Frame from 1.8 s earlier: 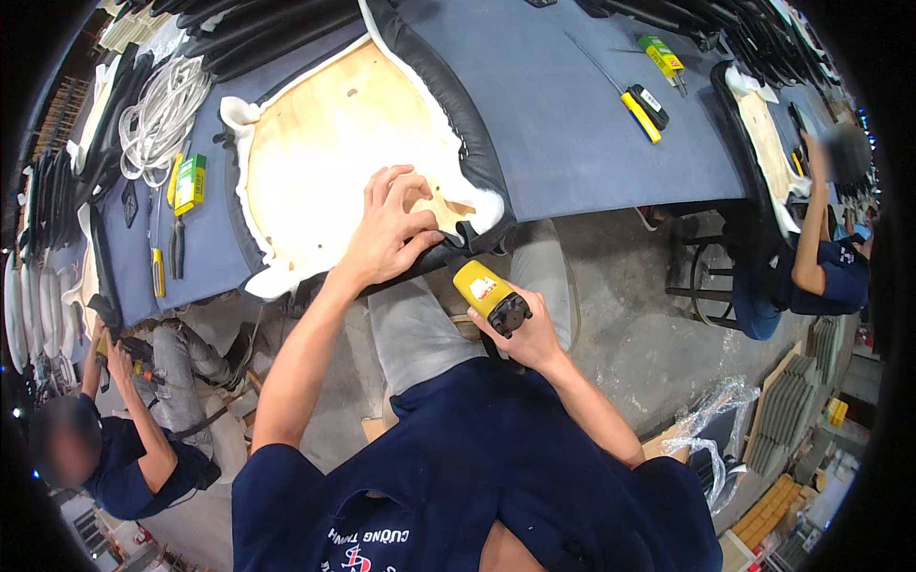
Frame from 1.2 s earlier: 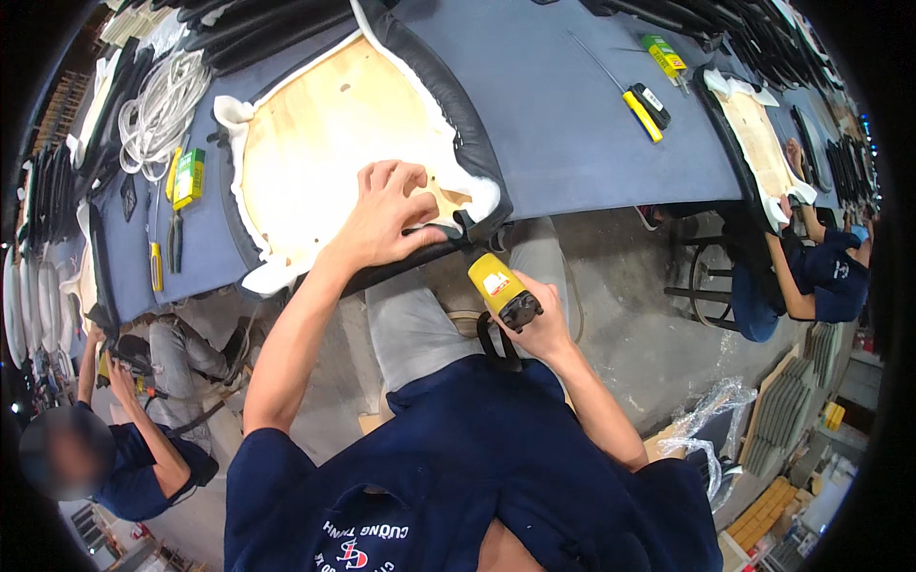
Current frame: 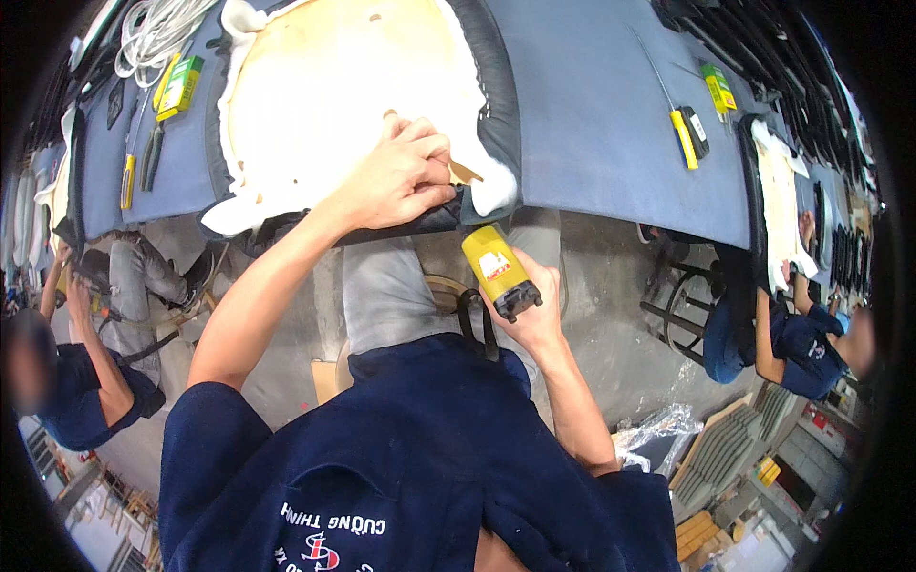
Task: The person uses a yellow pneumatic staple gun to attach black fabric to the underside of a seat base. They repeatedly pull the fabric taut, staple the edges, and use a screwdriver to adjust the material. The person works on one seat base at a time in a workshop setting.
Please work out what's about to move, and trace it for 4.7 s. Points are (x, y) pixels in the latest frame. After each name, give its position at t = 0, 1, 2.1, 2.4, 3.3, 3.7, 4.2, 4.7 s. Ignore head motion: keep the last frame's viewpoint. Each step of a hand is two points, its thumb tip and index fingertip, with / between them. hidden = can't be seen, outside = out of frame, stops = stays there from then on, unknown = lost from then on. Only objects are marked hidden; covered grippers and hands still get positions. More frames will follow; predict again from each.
wooden seat base with black fabric and white padding: (358, 97) (343, 105) (348, 97) (347, 92) (340, 87) (348, 103) (377, 36) (379, 32)
yellow pneumatic staple gun: (498, 270) (493, 286) (506, 292) (491, 282) (587, 229) (619, 146) (627, 153) (627, 153)
long screwdriver with yellow and blue handle: (677, 120) (677, 120) (677, 120) (677, 120) (677, 120) (677, 120) (663, 105) (667, 245)
left hand: (446, 201)/(431, 193) (418, 205)/(417, 196) (432, 195)/(430, 173) (416, 190)/(431, 177) (420, 202)/(413, 159) (442, 216)/(420, 194) (419, 165)/(409, 127) (407, 150)/(416, 98)
right hand: (480, 285)/(491, 260) (480, 302)/(488, 271) (492, 309)/(509, 271) (483, 301)/(493, 262) (561, 237)/(579, 211) (609, 127)/(626, 120) (653, 127)/(672, 123) (647, 277)/(663, 245)

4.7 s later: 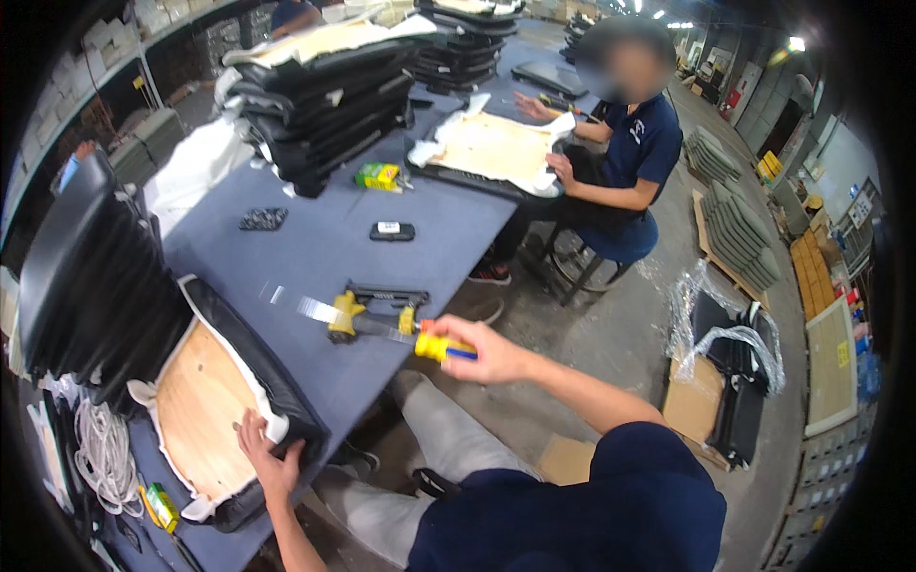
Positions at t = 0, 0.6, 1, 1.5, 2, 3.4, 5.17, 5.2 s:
wooden seat base with black fabric and white padding: (218, 409) (215, 421) (215, 419) (214, 421) (210, 426) (207, 430) (207, 446) (211, 451)
yellow pneumatic staple gun: (372, 317) (372, 317) (372, 317) (372, 317) (372, 317) (372, 317) (346, 326) (343, 331)
long screwdriver with yellow and blue handle: (418, 343) (432, 446) (422, 444) (418, 460) (407, 439) (390, 399) (386, 276) (386, 276)
left hand: (297, 449)/(268, 423) (299, 439)/(284, 423) (302, 438)/(285, 420) (307, 439)/(290, 432) (292, 422)/(272, 431) (291, 408)/(277, 418) (303, 479)/(295, 468) (302, 477)/(296, 465)
right hand: (443, 363)/(429, 336) (463, 454)/(450, 434) (442, 437)/(442, 451) (441, 447)/(432, 474) (427, 449)/(417, 429) (401, 399)/(398, 384) (360, 343)/(345, 306) (359, 349)/(345, 313)

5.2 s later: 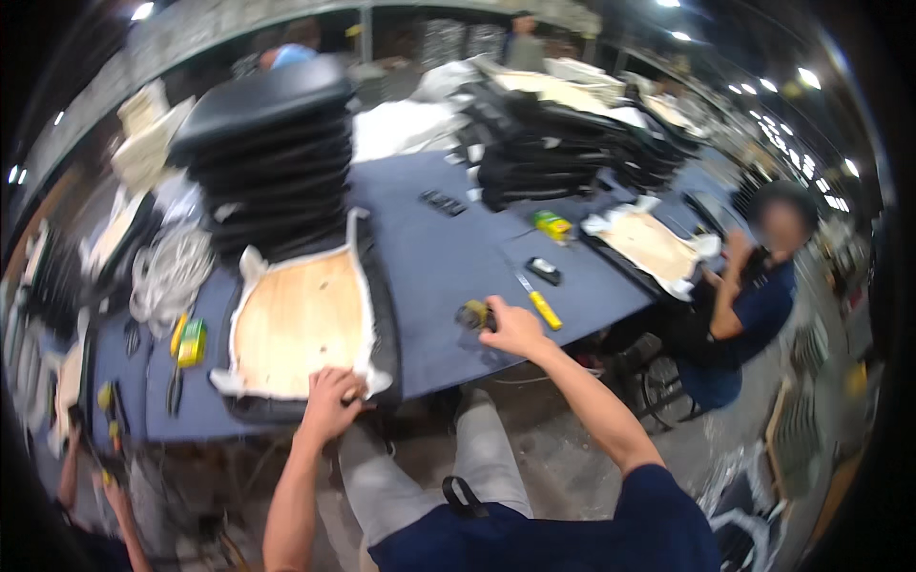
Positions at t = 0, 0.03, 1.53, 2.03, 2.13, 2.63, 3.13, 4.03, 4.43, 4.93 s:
wooden seat base with black fabric and white padding: (305, 322) (304, 327) (299, 342) (308, 353) (310, 354) (303, 347) (307, 352) (302, 352) stops
yellow pneumatic staple gun: (484, 317) (482, 318) (450, 440) (435, 433) (432, 423) (446, 441) (437, 430) (434, 445) (422, 427) (431, 449)
left hand: (360, 403)/(363, 390) (361, 401)/(366, 389) (373, 407)/(362, 393) (372, 397)/(359, 402) (372, 398)/(358, 403) (378, 402)/(357, 384) (376, 398)/(364, 386) (361, 402)/(353, 391) (363, 411)/(358, 394) (362, 410)/(335, 400)
right hand: (486, 336)/(492, 303) (486, 338)/(492, 307) (433, 457)/(436, 445) (417, 451)/(418, 439) (414, 447)/(418, 440) (428, 458)/(430, 443) (421, 446)/(421, 434) (420, 458)/(422, 445) (419, 454)/(417, 428) (425, 463)/(425, 446)

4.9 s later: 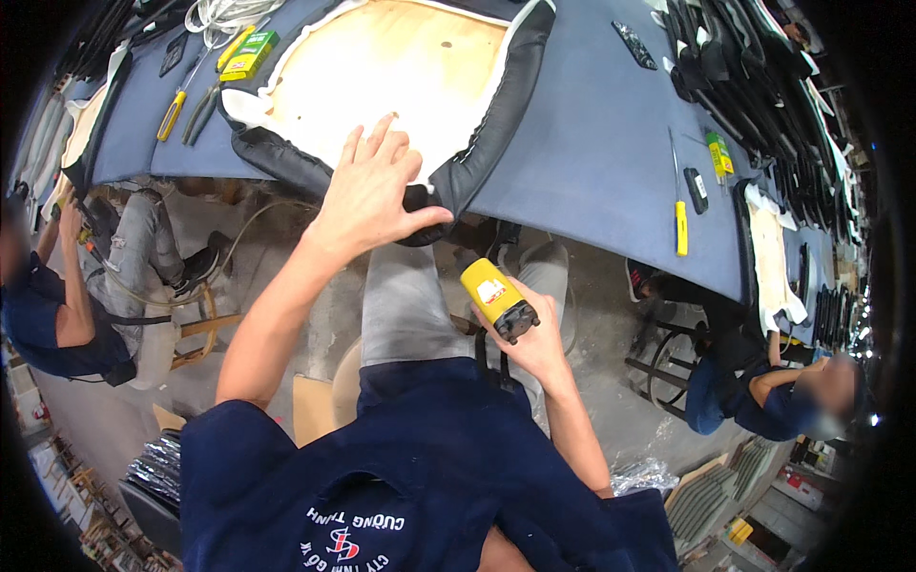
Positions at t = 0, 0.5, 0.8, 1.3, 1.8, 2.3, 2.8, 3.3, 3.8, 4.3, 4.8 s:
wooden seat base with black fabric and white padding: (389, 92) (382, 101) (386, 101) (393, 91) (384, 103) (378, 102) (379, 92) (381, 91) (393, 127) (402, 162) (398, 146)
yellow pneumatic staple gun: (497, 297) (485, 282) (475, 269) (480, 298) (483, 287) (477, 288) (455, 246) (472, 222) (608, 214) (644, 206) (644, 206)
left hand: (439, 209)/(407, 179) (432, 197)/(410, 198) (435, 198)/(417, 198) (413, 188)/(406, 156) (410, 191)/(400, 190) (405, 194)/(389, 187) (403, 196)/(395, 189) (404, 196)/(396, 188) (385, 272)/(375, 267) (285, 292)/(278, 266) (197, 248)/(218, 229)
right hand: (480, 312)/(490, 290) (471, 298)/(473, 265) (468, 292)/(473, 264) (471, 321)/(472, 284) (471, 309)/(473, 271) (465, 312)/(471, 268) (454, 276)/(465, 240) (456, 246)/(468, 232) (585, 230)/(602, 218) (595, 176)/(622, 149) (566, 211)/(585, 201)

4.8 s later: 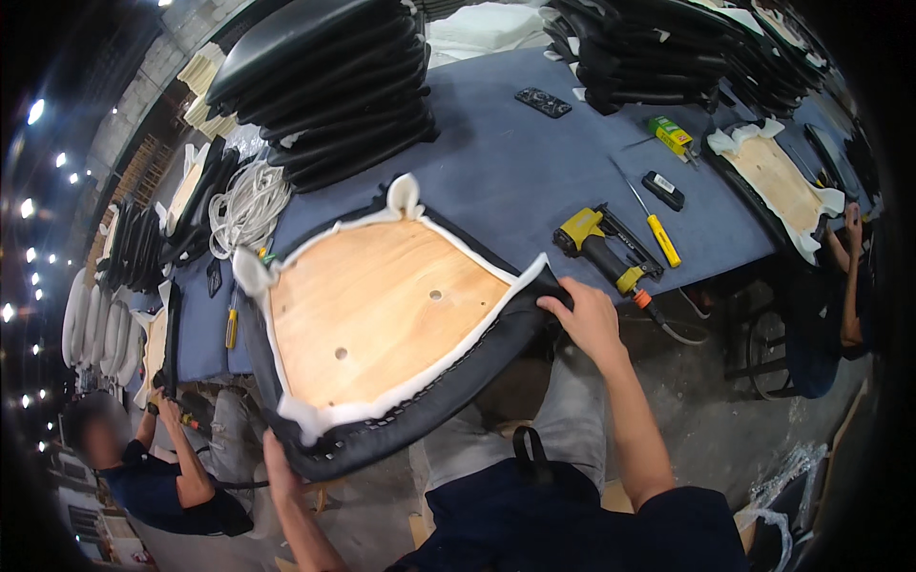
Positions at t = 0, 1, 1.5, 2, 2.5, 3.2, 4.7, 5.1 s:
wooden seat base with black fabric and white padding: (384, 317) (395, 313) (384, 331) (380, 268) (429, 273) (404, 281) (391, 280) (392, 282)
yellow pneumatic staple gun: (605, 249) (605, 249) (605, 249) (605, 249) (605, 249) (601, 255) (536, 380) (506, 351)
left hand: (275, 420)/(289, 406) (461, 447)/(454, 422) (431, 443)/(427, 433) (483, 320)/(471, 278) (542, 317)/(532, 304) (522, 314)/(510, 307) (480, 329)/(468, 321) (484, 326)/(468, 322)
right hand: (540, 300)/(557, 280) (495, 400)/(476, 379) (484, 452)/(474, 435) (500, 264)/(494, 243) (570, 297)/(535, 285) (607, 286)/(618, 246) (513, 404)/(525, 395) (493, 377)/(498, 374)

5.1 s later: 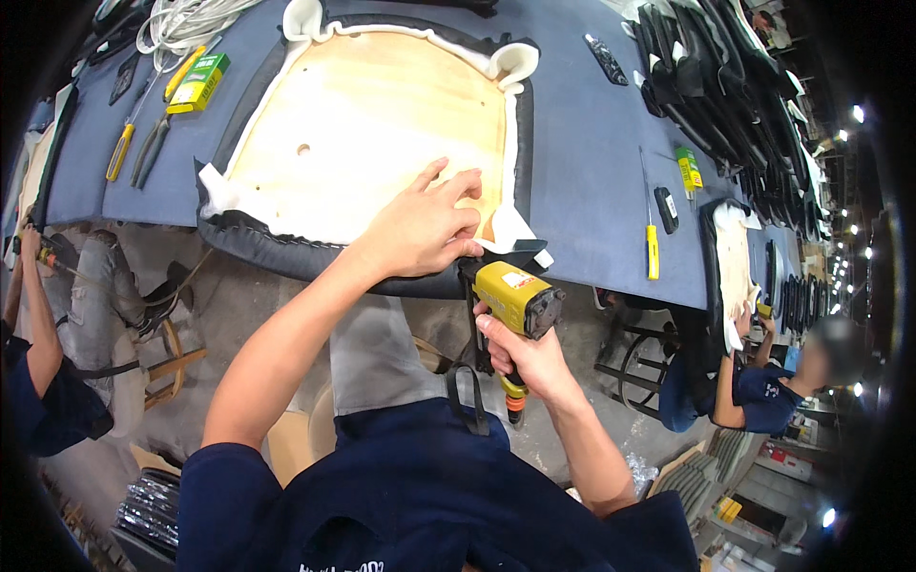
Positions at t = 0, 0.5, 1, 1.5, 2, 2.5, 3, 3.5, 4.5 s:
wooden seat base with black fabric and white padding: (379, 146) (373, 146) (385, 158) (377, 160) (379, 160) (377, 164) (385, 147) (384, 164) (378, 129)
yellow pneumatic staple gun: (512, 300) (509, 358) (492, 344) (492, 334) (492, 367) (466, 356) (463, 355) (456, 345) (580, 204)
left hand: (477, 252)/(458, 237) (448, 261)/(437, 244) (466, 268)/(440, 250) (467, 262)/(447, 244) (436, 263)/(426, 244) (443, 269)/(423, 254) (440, 271)/(426, 239) (435, 264)/(410, 251) (435, 245)/(422, 236)
right hand: (479, 320)/(478, 316) (475, 375)/(478, 357) (458, 363)/(468, 345) (457, 356)/(464, 344) (459, 381)/(474, 369) (442, 369)/(452, 344) (452, 368)/(466, 344) (447, 363)/(464, 330) (641, 237)/(661, 236)

